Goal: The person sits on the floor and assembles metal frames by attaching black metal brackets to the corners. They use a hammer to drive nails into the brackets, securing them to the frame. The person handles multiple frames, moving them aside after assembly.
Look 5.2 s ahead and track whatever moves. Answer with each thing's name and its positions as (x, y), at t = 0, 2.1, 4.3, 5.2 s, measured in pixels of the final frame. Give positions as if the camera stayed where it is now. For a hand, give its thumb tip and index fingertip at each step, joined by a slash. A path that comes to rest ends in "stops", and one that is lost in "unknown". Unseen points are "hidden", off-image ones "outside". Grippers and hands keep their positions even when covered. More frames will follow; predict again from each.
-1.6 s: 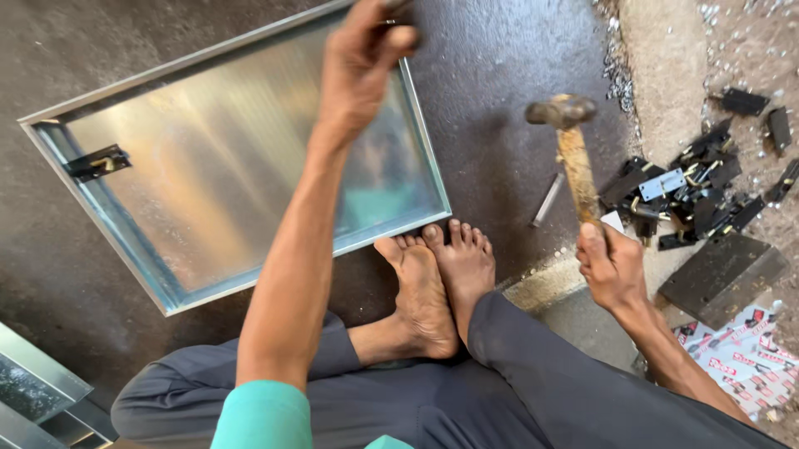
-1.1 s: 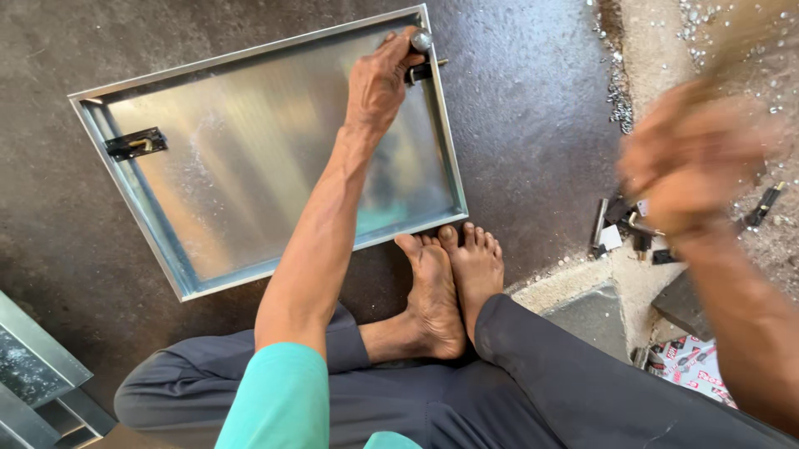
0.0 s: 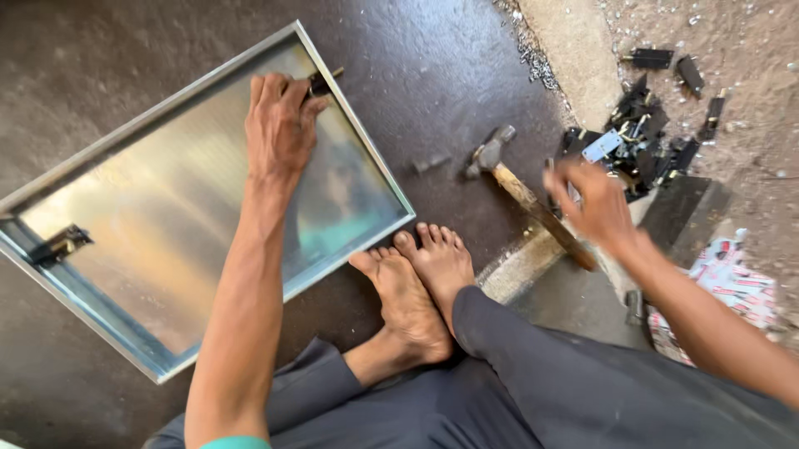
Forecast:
shallow sheet metal frame: (206, 206) (239, 210) hidden (220, 216)
wooden-handled hammer: (527, 197) (389, 98) (497, 154) (497, 154)
black latch bracket: (318, 84) (292, 64) stops
left hand: (326, 100)/(310, 81) (286, 64)/(276, 58) unknown
right hand: (555, 172)/(559, 170) (427, 166)/(433, 177) (341, 102)/(345, 83) (358, 142)/(352, 119)

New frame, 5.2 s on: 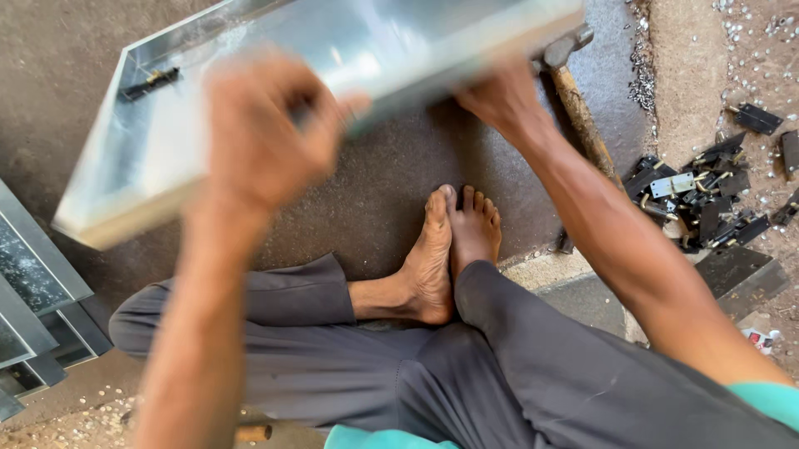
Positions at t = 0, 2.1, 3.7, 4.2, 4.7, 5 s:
shallow sheet metal frame: (312, 81) hidden hidden (307, 115) (381, 129) (112, 138)
wooden-handled hammer: (578, 112) (474, 54) (711, 22) (569, 133) (473, 126) (473, 126)
black latch bracket: outside outside outside outside (467, 52) hidden
right hand: (451, 77)/(456, 52) (497, 128)/(500, 161) (567, 82)/(548, 94) (578, 191)/(596, 196) (485, 230)/(476, 210) (377, 140)/(368, 134)

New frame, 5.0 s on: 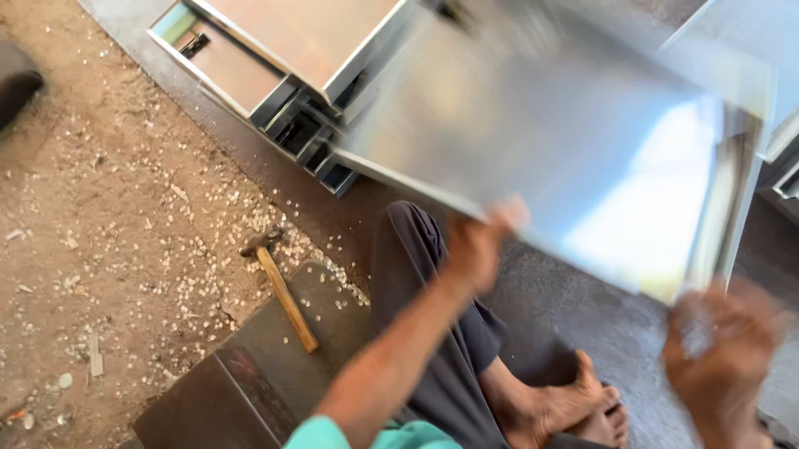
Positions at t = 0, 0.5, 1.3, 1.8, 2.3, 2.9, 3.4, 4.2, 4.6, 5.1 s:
shallow sheet metal frame: (549, 143) outside hidden hidden hidden hidden hidden hidden hidden hidden
shallow sheet metal frame: (743, 62) (743, 62) outside (500, 170) (633, 188) (615, 176) stops
black latch bracket: hidden hidden hidden hidden hidden hidden (647, 253) (660, 262) (670, 262) (690, 267)
left hand: (503, 209)/(497, 198) outside (632, 66)/(659, 24) (337, 239)/(365, 250) (449, 155)/(472, 143) (588, 327)/(612, 304) (560, 250)/(582, 227) (584, 239)/(595, 241) (591, 252)/(604, 242) (609, 257)/(617, 247)
right hand: (680, 308)/(686, 302) (496, 235)/(497, 218) (601, 333)/(600, 323) (600, 246)/(613, 199) (622, 322)/(632, 312) (677, 442)/(686, 447) (698, 414)/(703, 414) (639, 285)/(640, 274) (615, 269)/(624, 278) (635, 286)/(643, 293)

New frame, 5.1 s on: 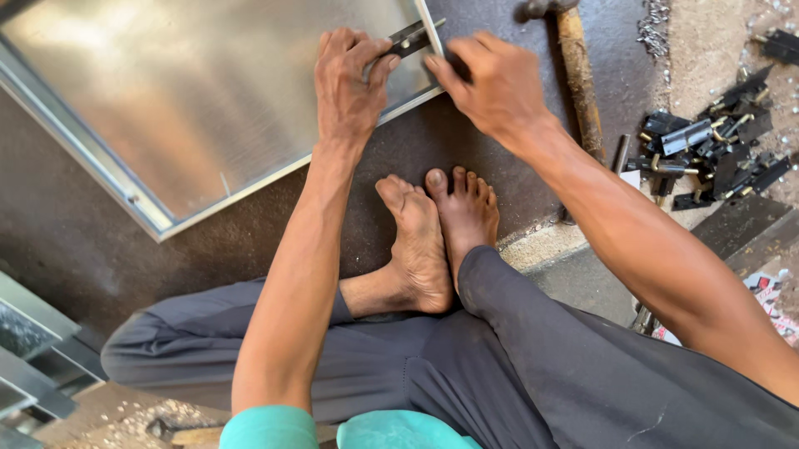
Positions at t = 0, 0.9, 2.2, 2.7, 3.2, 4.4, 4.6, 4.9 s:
wooden-handled hammer: (578, 77) (477, 76) (755, 85) (660, 47) (531, 77) (549, 138) (536, 122) outside
thick dark metal punch: (573, 214) (573, 214) (573, 214) (573, 214) hidden (389, 0) (418, 9) (425, 20)
thin steel punch rod: (621, 155) (621, 155) hidden (407, 9) (417, 18) hidden hidden hidden
left hand: (394, 61)/(384, 44) (394, 47)/(383, 49) (473, 42)/(480, 33) (399, 26)/outside (397, 37)/(409, 10) (385, 11)/outside (395, 27)/outside (402, 29)/outside
right hand: (441, 63)/(458, 55) (495, 137)/(511, 154) (699, 170)/(666, 198) (640, 152)/(606, 167) (533, 156)/(555, 166) (563, 192)/(565, 220) (560, 180)/(560, 209) (698, 151)/(639, 148)

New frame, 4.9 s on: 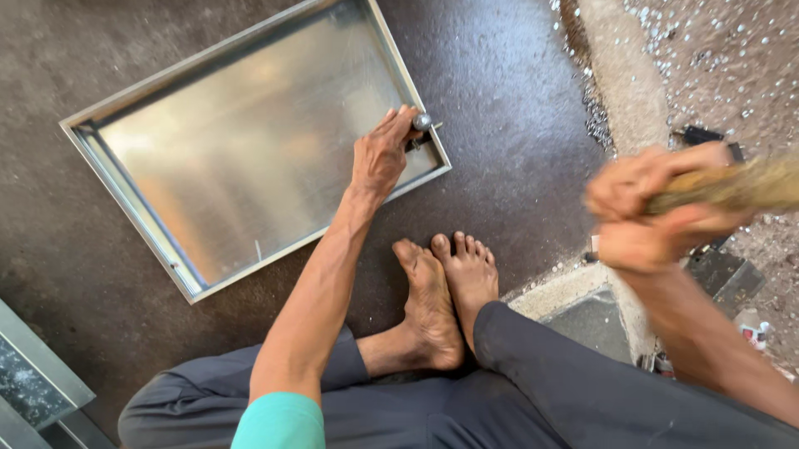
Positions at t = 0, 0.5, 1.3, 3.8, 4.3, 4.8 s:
wooden-handled hammer: (737, 187) (705, 190) (624, 184) stops
thick dark metal punch: (421, 123) (422, 115) outside stops
thin steel punch rod: hidden hidden hidden outside (512, 77) (573, 13)
left hand: (404, 130)/(415, 109) (406, 124)/(414, 113) outside (697, 220)/(691, 216) (414, 109)/(403, 91) (390, 97)/(372, 82)
right hand: (638, 204)/(598, 205) (550, 205)/(538, 201) (691, 166)/(692, 163) outside (512, 86)/(518, 74) outside

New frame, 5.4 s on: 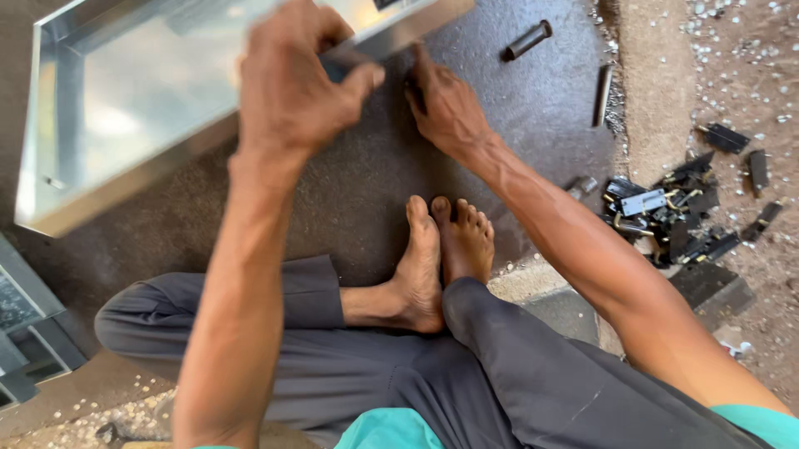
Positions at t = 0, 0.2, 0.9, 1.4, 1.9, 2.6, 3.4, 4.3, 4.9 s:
shallow sheet metal frame: (206, 75) (238, 89) (240, 91) (242, 99) (245, 97) (234, 93) (243, 82) (203, 106) (235, 104)
wooden-handled hammer: (599, 210) (567, 190) (464, 126) (479, 139) (454, 131) (572, 129) (545, 179) (565, 209) (565, 209)
black latch bracket: (387, 4) (408, 54) (408, 54) (408, 54) (408, 54) (408, 54) (417, 56) (269, 67) (99, 79)
left hand: (376, 84)/(350, 63) (397, 125)/(381, 115) (392, 132)/(382, 123) (394, 128)/(385, 120) (398, 125)/(388, 114) (389, 53)/(364, 41) (412, 48)/(381, 42) (370, 230)/(354, 228) (427, 177)/(419, 182)
right hand: (414, 101)/(421, 54) (508, 173)/(521, 139) (491, 188)/(496, 195) (489, 190)/(503, 211) (479, 180)/(494, 197) (508, 171)/(506, 175) (557, 226)/(575, 236) (369, 190)/(374, 161) (645, 201)/(664, 185)

